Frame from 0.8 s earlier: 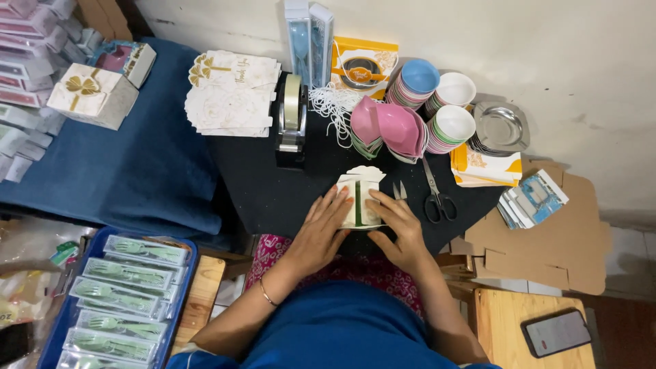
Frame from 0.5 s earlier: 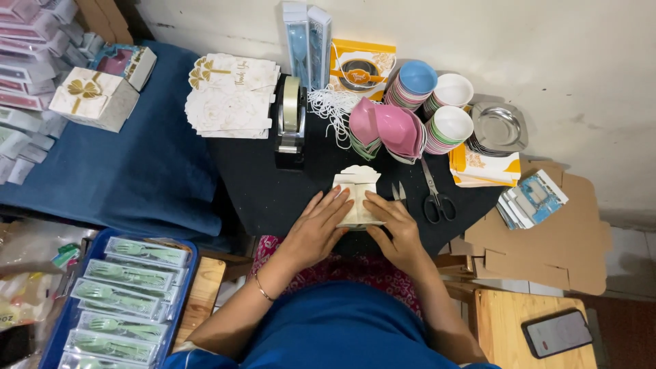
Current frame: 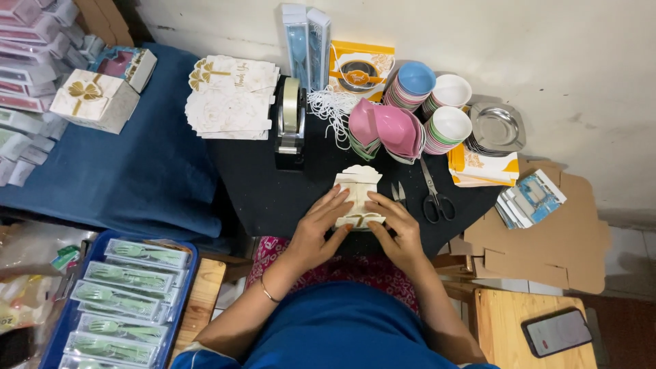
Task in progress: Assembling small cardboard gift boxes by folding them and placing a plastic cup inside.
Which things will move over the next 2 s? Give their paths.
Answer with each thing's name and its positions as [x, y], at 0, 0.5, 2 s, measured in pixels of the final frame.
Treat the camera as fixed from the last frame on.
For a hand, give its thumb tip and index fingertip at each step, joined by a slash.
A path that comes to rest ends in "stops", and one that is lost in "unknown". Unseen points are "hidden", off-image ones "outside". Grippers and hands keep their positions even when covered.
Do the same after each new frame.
white gift box with gold bow: [358, 203] [356, 205] [367, 215]
left hand: [350, 225]/[352, 203] [345, 208]/[333, 177] [343, 218]/[346, 196]
right hand: [368, 219]/[363, 203] [370, 211]/[372, 194] [371, 232]/[380, 202]

